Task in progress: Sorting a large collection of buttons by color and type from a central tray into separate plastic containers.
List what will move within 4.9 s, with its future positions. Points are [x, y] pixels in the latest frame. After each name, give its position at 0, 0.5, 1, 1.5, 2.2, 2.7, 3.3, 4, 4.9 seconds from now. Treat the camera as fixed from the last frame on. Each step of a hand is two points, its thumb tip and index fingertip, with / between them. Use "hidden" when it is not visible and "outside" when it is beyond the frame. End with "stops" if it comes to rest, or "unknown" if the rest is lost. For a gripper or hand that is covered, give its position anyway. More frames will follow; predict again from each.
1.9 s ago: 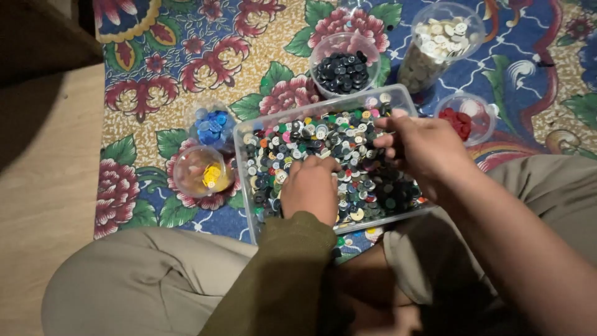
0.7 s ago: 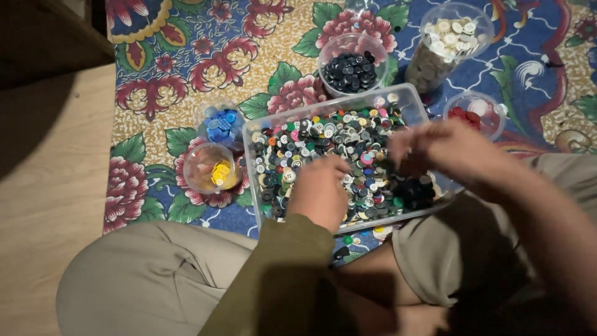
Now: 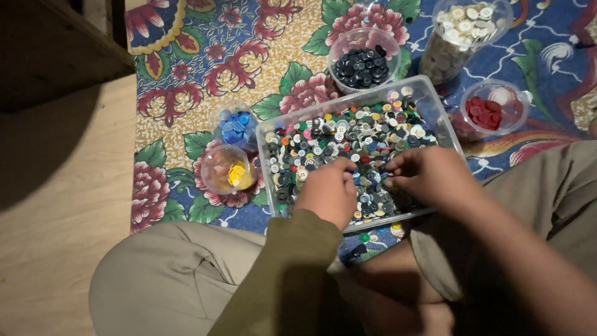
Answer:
left hand: [346, 178]/[353, 170] [347, 191]/[350, 176] [356, 172]/[364, 164] [364, 174]/[361, 175] [354, 168]/[348, 154] [352, 207]/[343, 183] [332, 190]/[324, 173] [378, 167]/[377, 159] [402, 155]/[407, 146]
right hand: [393, 187]/[392, 175] [381, 173]/[383, 161] [396, 170]/[397, 165] [398, 162]/[394, 159] [366, 123]/[375, 136] [382, 163]/[398, 147] [407, 168]/[408, 154] [409, 154]/[413, 148] [416, 144]/[412, 139]

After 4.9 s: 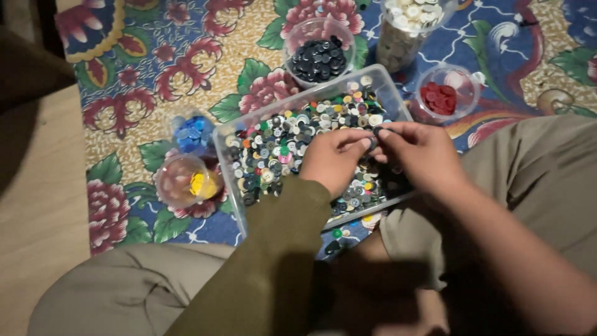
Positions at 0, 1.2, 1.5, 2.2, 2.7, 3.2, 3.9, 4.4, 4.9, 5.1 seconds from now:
dark round button: [375, 137] [347, 149] hidden hidden hidden hidden hidden hidden hidden hidden
small white button: hidden hidden hidden hidden hidden hidden [366, 135] [362, 135] [345, 96] hidden
left hand: [369, 147]/[374, 138] [336, 157]/[341, 141] [311, 157]/[303, 133] [302, 185]/[304, 161] [315, 198]/[312, 174] [316, 196]/[312, 187] [310, 193]/[304, 178] [314, 192]/[308, 172] [319, 192]/[312, 176] [314, 187]/[310, 174]
right hand: [382, 135]/[378, 130] [351, 157]/[351, 149] [334, 110]/[333, 117] [333, 176]/[333, 152] [382, 187]/[379, 169] [357, 170]/[354, 162] [378, 141]/[372, 136] [376, 143]/[366, 136] [334, 98]/[344, 99] [344, 85]/[349, 73]

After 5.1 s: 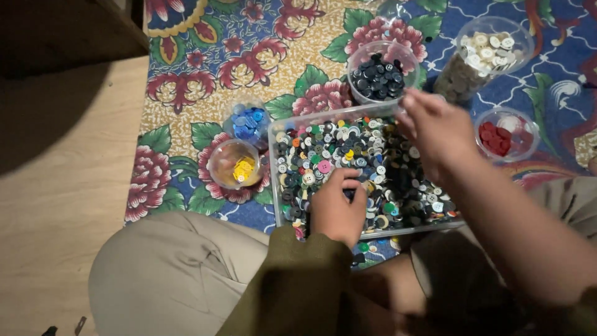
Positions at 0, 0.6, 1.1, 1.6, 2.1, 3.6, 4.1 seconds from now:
left hand: [360, 190]/[357, 177] [363, 206]/[367, 190] [344, 168]/[346, 148] [356, 176]/[352, 155] [375, 199]/[381, 198] [416, 168]/[418, 160] [403, 171]/[397, 161]
right hand: [410, 99]/[414, 89] [400, 191]/[403, 178] [416, 173]/[417, 156] [415, 178]/[412, 163] [419, 194]/[412, 183] [436, 171]/[424, 165] [488, 138]/[478, 141]

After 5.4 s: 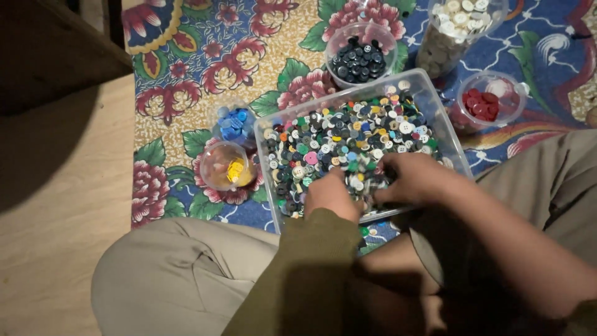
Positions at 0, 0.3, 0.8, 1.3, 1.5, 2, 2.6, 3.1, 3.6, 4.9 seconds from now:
handful of mixed buttons: [368, 183] [366, 142] hidden hidden hidden hidden hidden hidden hidden hidden
left hand: [361, 205]/[342, 181] [362, 162]/[348, 143] [343, 183]/[344, 170] [344, 189]/[348, 178] [343, 179]/[347, 166] [338, 180]/[344, 157] [378, 142]/[384, 142] [373, 154]/[371, 151] [355, 159]/[354, 156] [365, 185]/[364, 171]
right hand: [373, 199]/[383, 176] [381, 151]/[383, 140] [397, 185]/[393, 170] [378, 167]/[372, 153] [386, 189]/[377, 179] [400, 143]/[404, 137] [426, 126]/[418, 124] [417, 115]/[411, 127] [378, 131]/[379, 145] [490, 96]/[465, 103]

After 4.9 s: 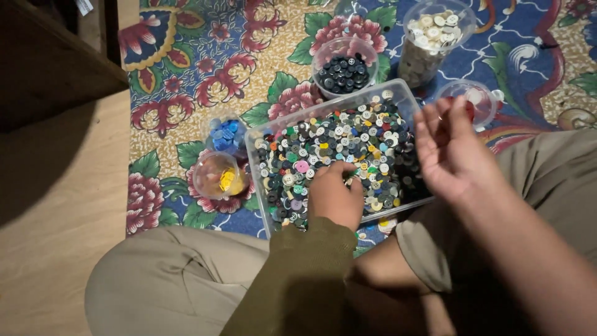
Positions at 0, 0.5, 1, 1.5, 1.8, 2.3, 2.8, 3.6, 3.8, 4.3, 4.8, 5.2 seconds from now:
left hand: [354, 185]/[353, 172] [336, 196]/[332, 184] [327, 187]/[329, 173] [326, 174]/[326, 163] [332, 148]/[337, 143] [348, 150]/[348, 151] [372, 129]/[373, 123] [346, 179]/[333, 151] [337, 179]/[332, 164] [333, 183]/[327, 165] [331, 185]/[335, 178] [324, 185]/[329, 170]
right hand: [465, 100]/[444, 107] [383, 155]/[376, 136] [363, 185]/[366, 185] [371, 165]/[373, 158] [379, 162]/[380, 157] [431, 80]/[432, 79] [385, 125]/[381, 117] [362, 188]/[361, 160] [381, 182]/[382, 173] [349, 203]/[344, 148] [374, 188]/[370, 167] [384, 168]/[377, 147]

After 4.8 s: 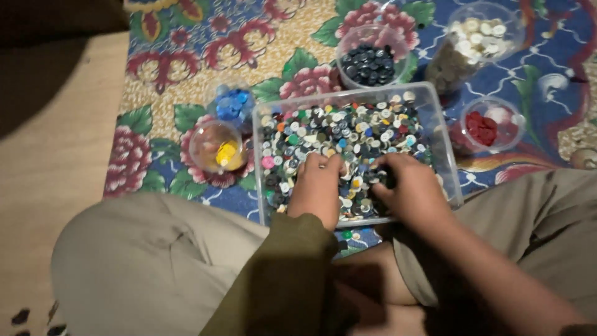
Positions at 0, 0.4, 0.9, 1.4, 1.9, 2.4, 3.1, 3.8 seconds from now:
left hand: [337, 180]/[343, 174] [330, 178]/[339, 165] [322, 175]/[335, 158] [328, 178]/[332, 156] [338, 179]/[342, 165] stops
right hand: [379, 190]/[378, 167] [394, 172]/[392, 149] [403, 150]/[405, 134] [408, 139]/[409, 139] [490, 117]/[467, 116] [396, 149]/[399, 138] [390, 158]/[393, 154] [392, 150]/[404, 135]

